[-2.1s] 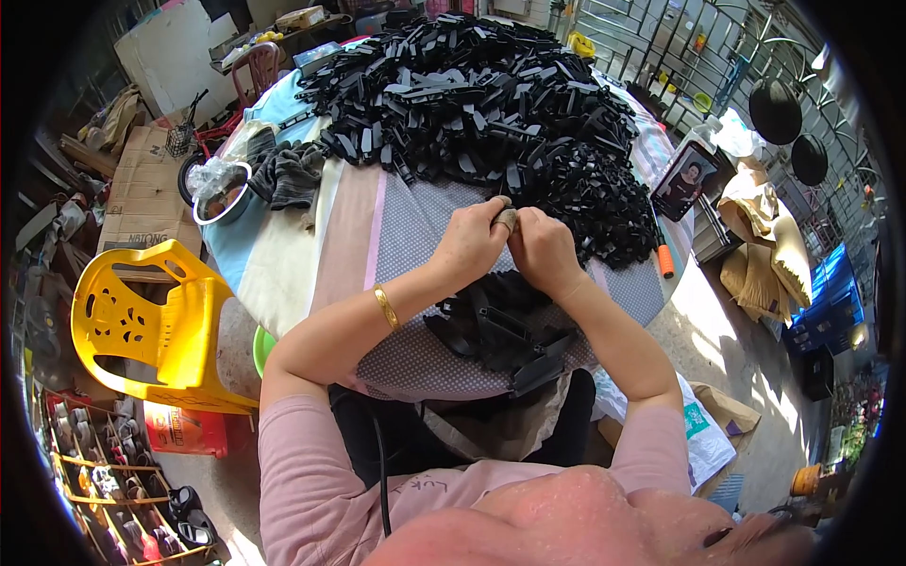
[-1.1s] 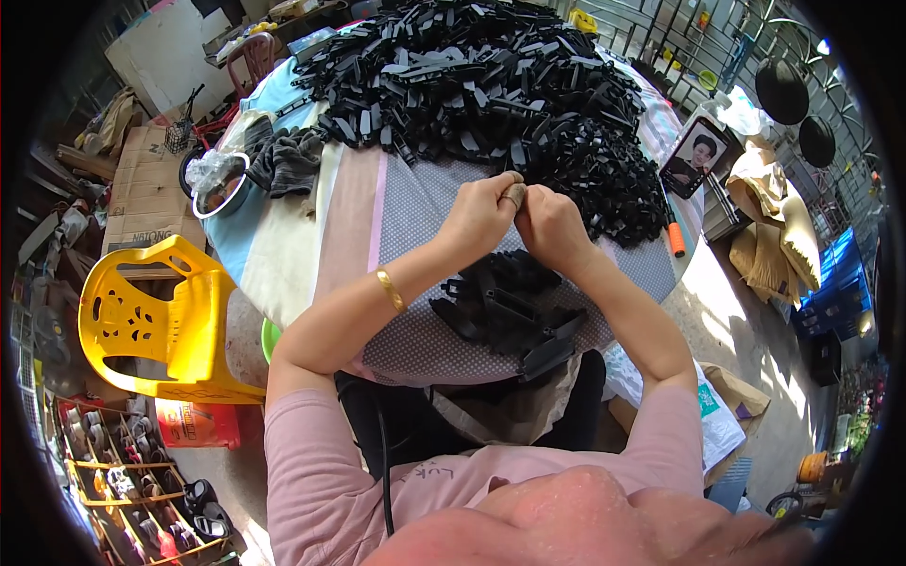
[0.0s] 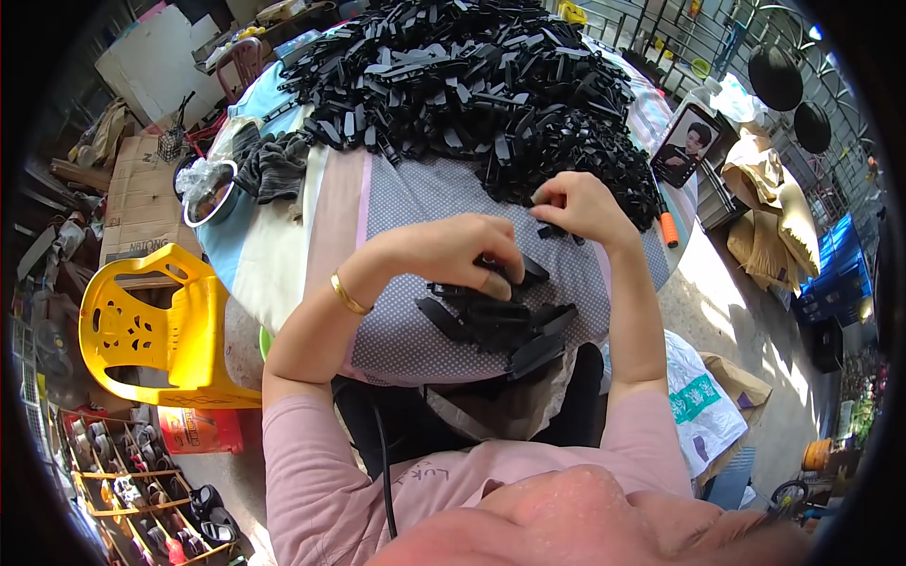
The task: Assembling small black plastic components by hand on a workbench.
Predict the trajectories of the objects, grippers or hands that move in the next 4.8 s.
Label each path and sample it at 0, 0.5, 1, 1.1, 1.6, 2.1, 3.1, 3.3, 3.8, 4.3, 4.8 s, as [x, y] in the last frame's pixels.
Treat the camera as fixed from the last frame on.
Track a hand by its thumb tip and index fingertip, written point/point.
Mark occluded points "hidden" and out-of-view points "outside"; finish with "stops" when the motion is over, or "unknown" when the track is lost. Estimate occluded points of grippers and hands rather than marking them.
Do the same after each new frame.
black plastic blade part: hidden hidden [447, 175] [450, 190] [474, 210] [479, 184] [489, 213] [473, 225] [482, 218] [490, 204] [473, 214]
left hand: [505, 292]/[514, 278] [444, 156]/[461, 143] [461, 165]/[466, 168] [457, 163]/[469, 171] [470, 178]/[490, 183] [451, 154]/[485, 164] [485, 190]/[489, 185] [486, 195]/[491, 199] [491, 195]/[497, 200] [493, 180]/[501, 180] [490, 179]/[500, 166]
right hand: [537, 215]/[538, 202] [520, 224]/[523, 216] [512, 223]/[505, 213] [507, 218]/[501, 209] [508, 186]/[506, 174] [504, 191]/[499, 183] [497, 203]/[508, 202] [498, 213]/[505, 210] [494, 211]/[502, 207] [499, 201]/[503, 200] [494, 197]/[487, 187]

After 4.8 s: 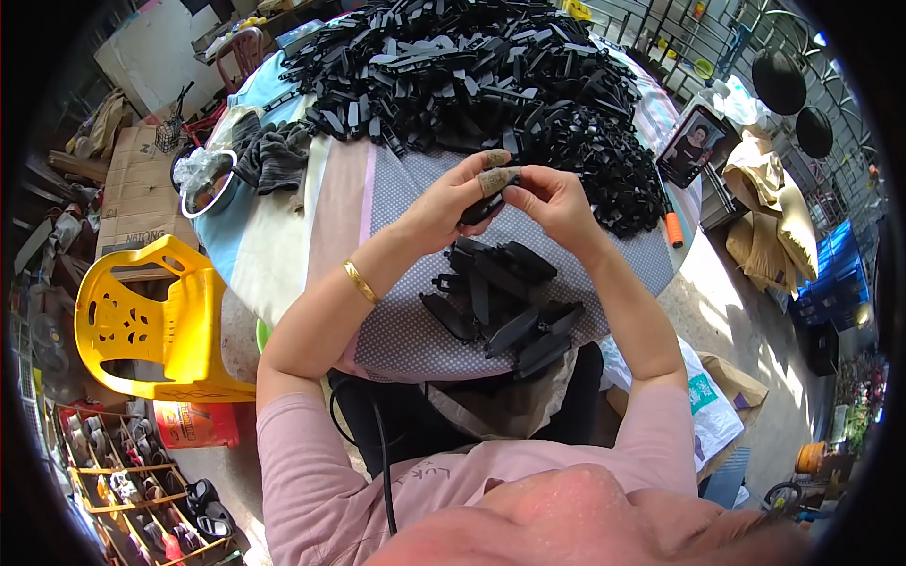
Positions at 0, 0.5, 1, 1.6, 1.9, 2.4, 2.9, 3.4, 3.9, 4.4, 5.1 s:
black plastic blade part: [483, 208] [459, 285] stops
black plastic blade part: hidden hidden hidden [494, 195] [498, 196] [506, 190] [510, 194] [511, 193] [510, 190] [504, 188] [465, 221]
left hand: [499, 172]/[508, 160] [497, 221]/[505, 218] [447, 162]/[452, 143] [491, 165]/[508, 171] [499, 168]/[513, 165] [499, 173]/[501, 175] [501, 178]/[499, 185] [507, 173]/[502, 180] [505, 173]/[500, 184] [502, 164]/[507, 172] [476, 215]/[482, 198]
right hand: [502, 191]/[494, 181] [508, 205]/[516, 194] [521, 176]/[524, 175] [522, 170]/[521, 161] [524, 173]/[526, 165] [513, 190]/[517, 186] [506, 191]/[516, 189] [506, 194]/[515, 190] [508, 194]/[516, 192] [508, 190]/[517, 185] [531, 247]/[518, 194]

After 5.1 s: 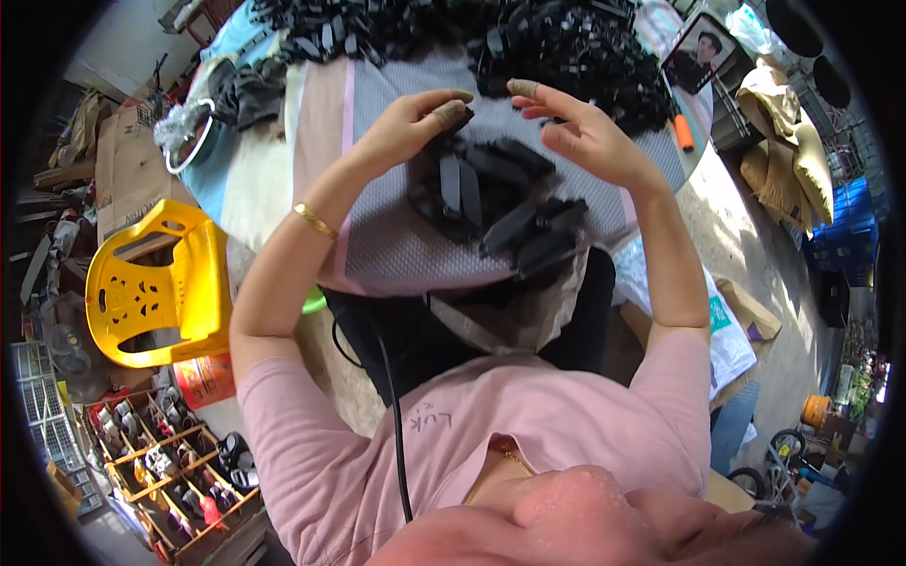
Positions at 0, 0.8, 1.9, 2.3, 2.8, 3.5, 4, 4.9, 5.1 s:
large heap of black plastic blades: [411, 24] [411, 24] outside outside [447, 1] [436, 25] stops
black plastic blade part: hidden hidden hidden hidden hidden hidden [511, 135] [527, 148] [525, 152]
left hand: [466, 112]/[473, 96] [506, 327]/[538, 303] outside outside [440, 51]/[417, 28] [488, 132]/[498, 104] [507, 148]/[513, 127] [516, 138]/[527, 118] [520, 139]/[533, 121]
right hand: [526, 138]/[511, 88] [539, 327]/[544, 311] outside [440, 22]/outside [517, 31]/[525, 10] [570, 137]/[568, 125] [578, 157]/[574, 147] [546, 160]/[547, 147] [555, 144]/[555, 130]

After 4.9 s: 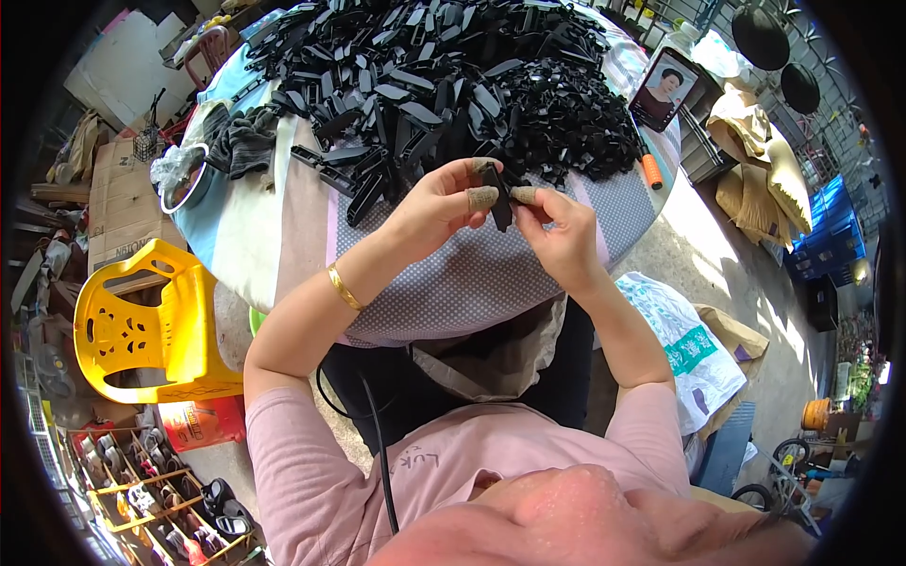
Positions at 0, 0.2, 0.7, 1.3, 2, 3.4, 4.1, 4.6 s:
black plastic blade part: [498, 200] [496, 203] [496, 215] [501, 233] [492, 246] [492, 246] [492, 246] [462, 247]
black plastic blade part: hidden hidden hidden hidden [452, 148] [483, 182] [524, 235] [508, 224]
left hand: [487, 190]/[498, 170] [491, 191]/[503, 173] [496, 201]/[509, 186] [489, 180]/[483, 168] [453, 146]/[462, 133] [483, 179]/[495, 170] [471, 169]/[473, 157] [445, 233]/[459, 214]
right hand: [517, 210]/[517, 197] [524, 194]/[523, 180] [511, 209]/[514, 199] [500, 245]/[511, 231] [544, 191]/[543, 181] [500, 170]/[503, 161] [526, 244]/[526, 220] [465, 290]/[476, 260]

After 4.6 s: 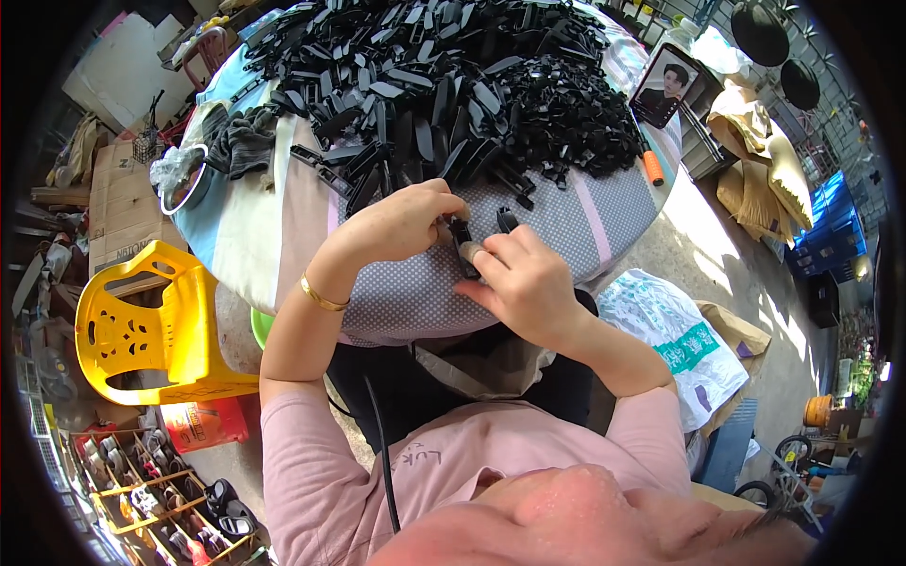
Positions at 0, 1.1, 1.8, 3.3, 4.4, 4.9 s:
black plastic blade part: [463, 246] [487, 241] [495, 248] stops
black plastic blade part: [508, 222] [508, 228] [512, 246] stops
black plastic blade part: hidden hidden hidden [474, 198] [539, 213] [529, 234]
left hand: [445, 232]/[459, 213] [475, 225]/[485, 210] [472, 190]/[465, 171] [475, 172]/[496, 150] [502, 183]/[513, 157] [468, 170]/[458, 135]
right hand: [466, 289]/[477, 259] [502, 263]/[514, 249] [537, 207]/[546, 204] [500, 185]/[501, 175] [533, 229]/[540, 200] [532, 238]/[534, 220]

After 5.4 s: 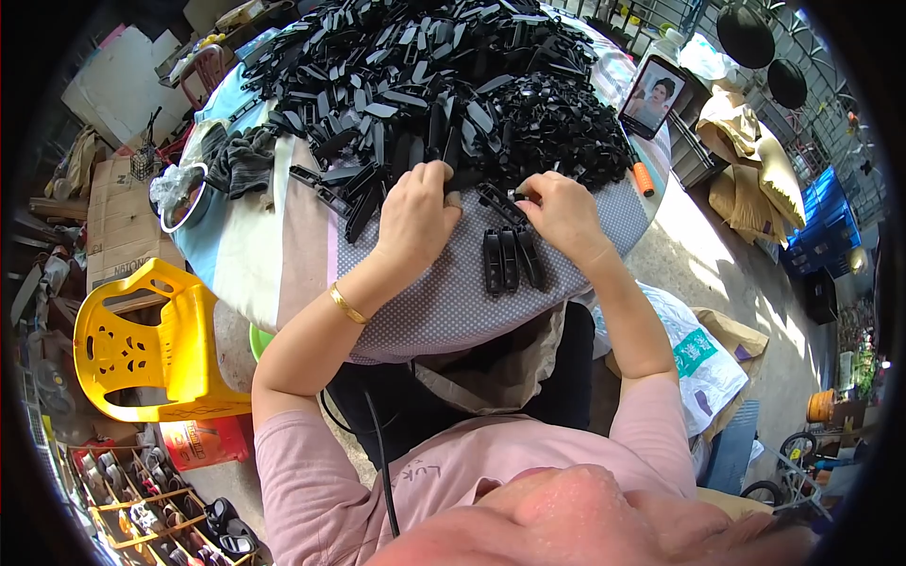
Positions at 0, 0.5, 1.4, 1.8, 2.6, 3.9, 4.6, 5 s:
black plastic blade part: [456, 180] [455, 170] [466, 198] [461, 203] [547, 246] [532, 263] stops
black plastic blade part: hidden hidden hidden hidden [507, 208] [471, 183] [466, 194] [478, 198]
left hand: [453, 196]/[444, 179] [455, 175]/[463, 162] [475, 200]/[484, 164] [462, 196]/[473, 163] [479, 206]/[507, 186] [468, 182]/[474, 158] [460, 169]/[483, 159] [466, 174]/[486, 160]
right hand: [521, 202]/[522, 188] [500, 172]/[501, 162] [498, 179]/[507, 175] [480, 202]/[482, 185] [547, 254]/[553, 235] [527, 196]/[533, 185] [489, 174]/[496, 169] [492, 180]/[495, 170]

